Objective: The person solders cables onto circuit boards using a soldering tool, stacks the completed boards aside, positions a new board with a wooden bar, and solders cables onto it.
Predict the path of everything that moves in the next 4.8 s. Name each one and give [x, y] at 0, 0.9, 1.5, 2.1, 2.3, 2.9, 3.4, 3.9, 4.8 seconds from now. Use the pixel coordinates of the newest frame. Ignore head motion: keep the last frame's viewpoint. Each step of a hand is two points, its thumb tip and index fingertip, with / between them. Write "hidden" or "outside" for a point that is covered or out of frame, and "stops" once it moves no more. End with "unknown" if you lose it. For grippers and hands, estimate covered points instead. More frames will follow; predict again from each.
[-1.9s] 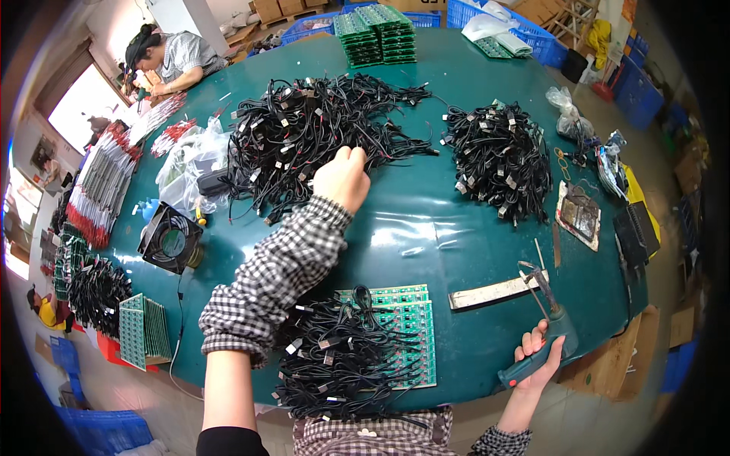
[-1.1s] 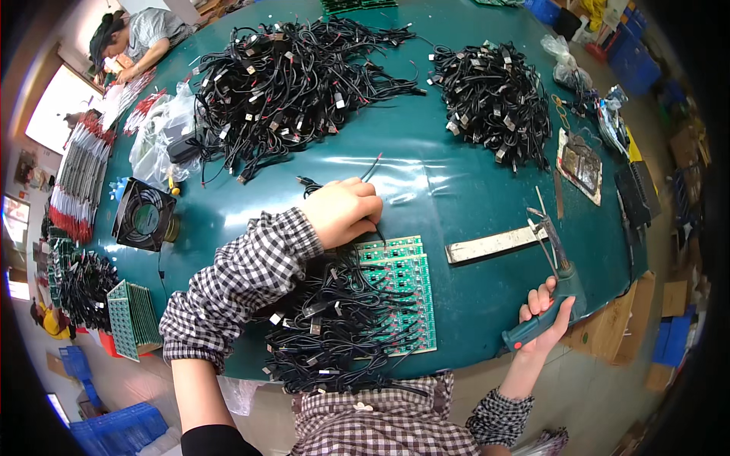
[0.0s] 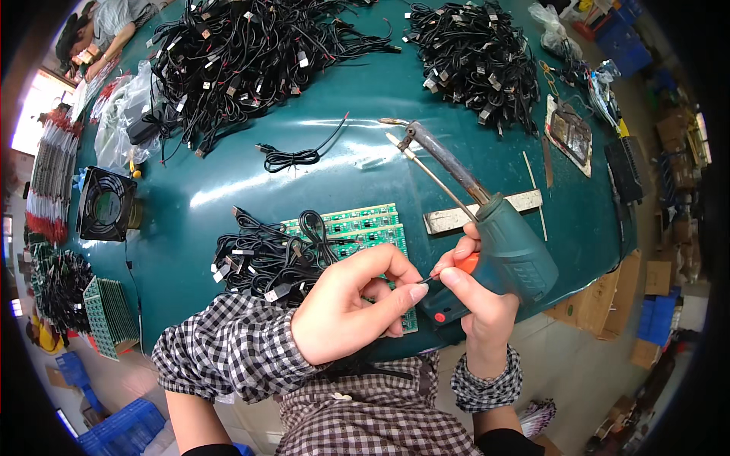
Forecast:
teal soldering gun with orange trigger: [502, 230] [514, 236] [524, 247] [509, 232] [516, 236] [515, 240] [534, 257] [538, 297] [515, 322]
coiled black USB cable: [394, 290] [395, 312] [405, 307] [429, 306] [409, 310] [411, 344] hidden hidden [386, 253]
left hand: [417, 289]/[413, 285] [427, 306]/[418, 299] [425, 303]/[418, 294] [426, 306]/[426, 301] [426, 306]/[428, 299] [392, 340]/[406, 334] [370, 257]/[374, 252] [375, 252]/[377, 244] [375, 252]/[379, 244]
right hand: [445, 272]/[465, 221] [451, 282]/[478, 227] [456, 292]/[486, 234] [460, 286]/[470, 232] [458, 290]/[481, 232] [462, 289]/[481, 235] [501, 292]/[506, 249] [526, 323]/[511, 291] [495, 349]/[492, 314]

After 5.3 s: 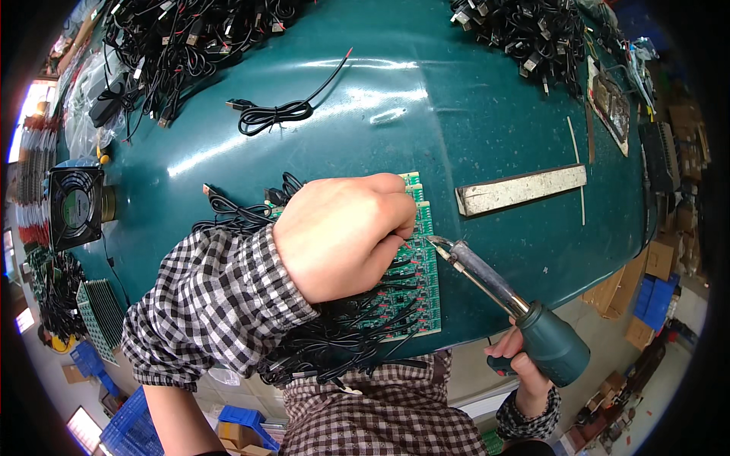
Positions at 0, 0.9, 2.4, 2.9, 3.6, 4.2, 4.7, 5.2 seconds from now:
teal soldering gun with orange trigger: [540, 325] [529, 327] [536, 328] [546, 328] [547, 331] [536, 332] [525, 332] [533, 331]
right hand: [504, 360]/[517, 313] [490, 363]/[505, 321] [497, 362]/[511, 323] [521, 361]/[516, 312] [521, 367]/[526, 311] [503, 371]/[510, 325] [487, 367]/[498, 334] [500, 367]/[507, 330]

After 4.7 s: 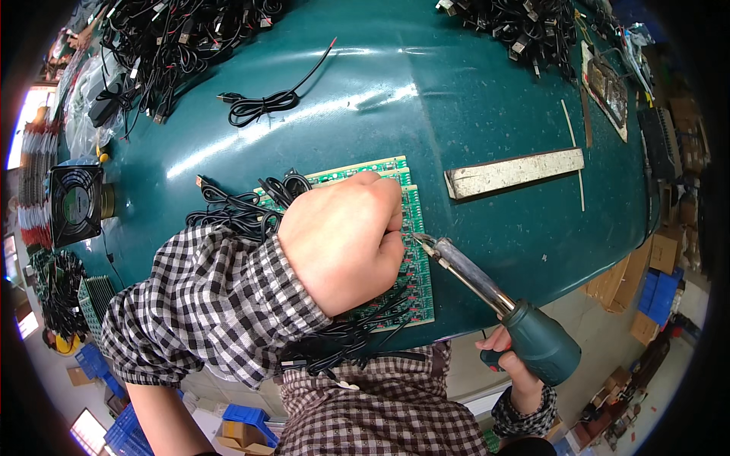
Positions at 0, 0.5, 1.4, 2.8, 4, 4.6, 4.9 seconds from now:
teal soldering gun with orange trigger: [525, 323] [533, 322] [540, 322] [524, 323] [587, 254] [587, 248] [586, 246]
left hand: [386, 233]/[380, 225] [386, 235]/[378, 226] [390, 232]/[389, 226] [390, 234]/[386, 228] [359, 287]/[362, 258] [375, 278]/[343, 194] [315, 210]/[299, 152]
right hand: [485, 359]/[497, 325] [498, 360]/[505, 321] [506, 360]/[514, 313] [487, 358]/[498, 322] [592, 272]/[561, 239] [593, 266]/[567, 237] [592, 264]/[566, 236]

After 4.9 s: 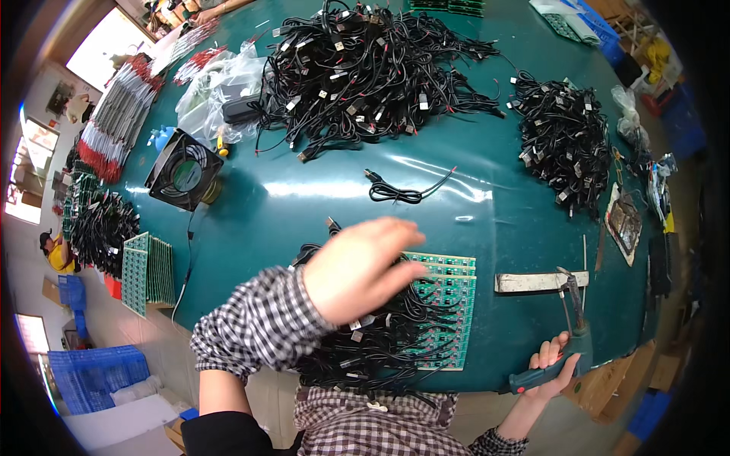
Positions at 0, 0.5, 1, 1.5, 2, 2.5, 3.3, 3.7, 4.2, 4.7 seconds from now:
teal soldering gun with orange trigger: [577, 341] [576, 343] [576, 344] [598, 327] [572, 289] [561, 286] [564, 291] [526, 321] [569, 332] [557, 357]
coiled black USB cable: [396, 194] [399, 181] [400, 179] [387, 285] [407, 316] [439, 303] [412, 280] [360, 248] [383, 255] [383, 255]
left hand: [423, 275]/[420, 237] [429, 177]/[421, 175] [424, 176]/[419, 170] [429, 271]/[417, 268] [442, 313]/[432, 306] [463, 299]/[454, 290] [428, 278]/[429, 272] [425, 281]/[425, 274] [448, 290]/[447, 283] [447, 291]/[443, 285]
right hand: [579, 354]/[564, 333] [578, 357]/[561, 336] [578, 354]/[562, 336] [561, 343]/[576, 304] [486, 301]/[539, 262] [488, 297]/[528, 269] [541, 310]/[541, 283] [515, 340]/[503, 315] [567, 353]/[546, 324] [545, 376]/[532, 348]

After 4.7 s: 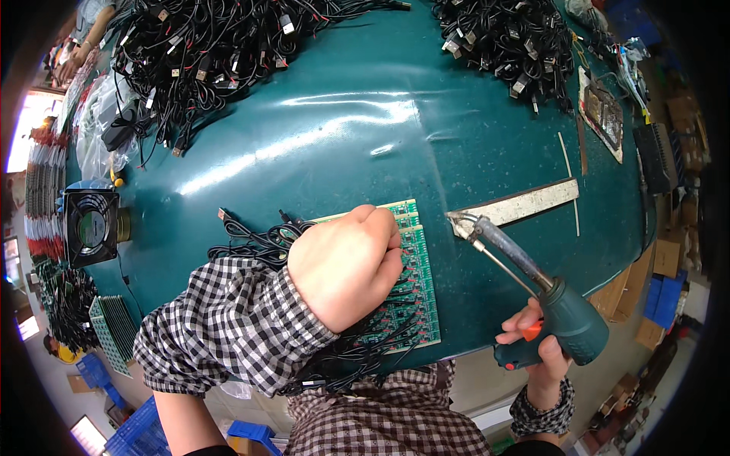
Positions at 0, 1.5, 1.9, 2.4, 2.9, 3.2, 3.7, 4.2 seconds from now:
teal soldering gun with orange trigger: [561, 306] [529, 323] [528, 322] [535, 323] [544, 320] [540, 324] [535, 329] [532, 330]
right hand: [549, 338]/[527, 294] [499, 361]/[509, 317] [496, 362]/[507, 316] [502, 360]/[511, 315] [524, 355]/[511, 309] [521, 358]/[509, 312] [514, 365]/[509, 319] [512, 365]/[506, 321]

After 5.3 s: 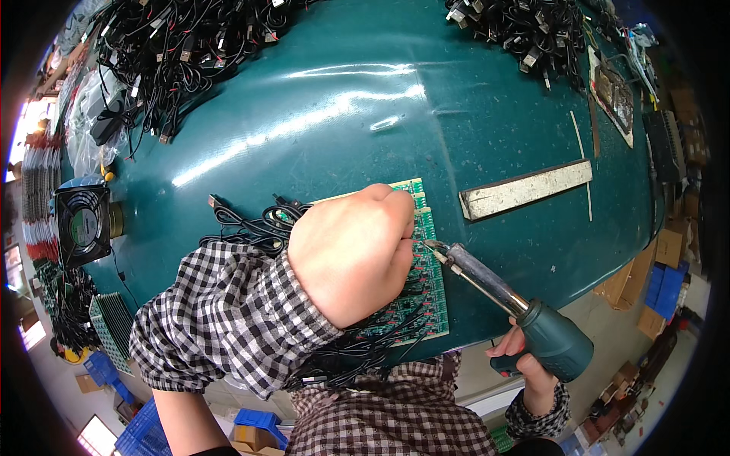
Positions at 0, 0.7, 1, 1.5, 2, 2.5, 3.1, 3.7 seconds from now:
teal soldering gun with orange trigger: [542, 323] [541, 324] [545, 325] [554, 318] [596, 257] [593, 251] [552, 320] [540, 324]
coiled black USB cable: [287, 217] [288, 216] [289, 216] [287, 216] [284, 204] [296, 210] [303, 212] [303, 212]
left hand: [397, 240]/[392, 234] [397, 240]/[395, 231] [396, 240]/[394, 231] [396, 241]/[393, 231] [363, 250]/[366, 236] [375, 259]/[382, 247] [376, 277]/[412, 240] [381, 273]/[411, 243]
right hand: [513, 362]/[519, 310] [504, 365]/[514, 316] [516, 362]/[517, 314] [535, 351]/[520, 303] [604, 271]/[569, 244] [603, 267]/[569, 240] [539, 359]/[516, 312] [519, 360]/[504, 314]

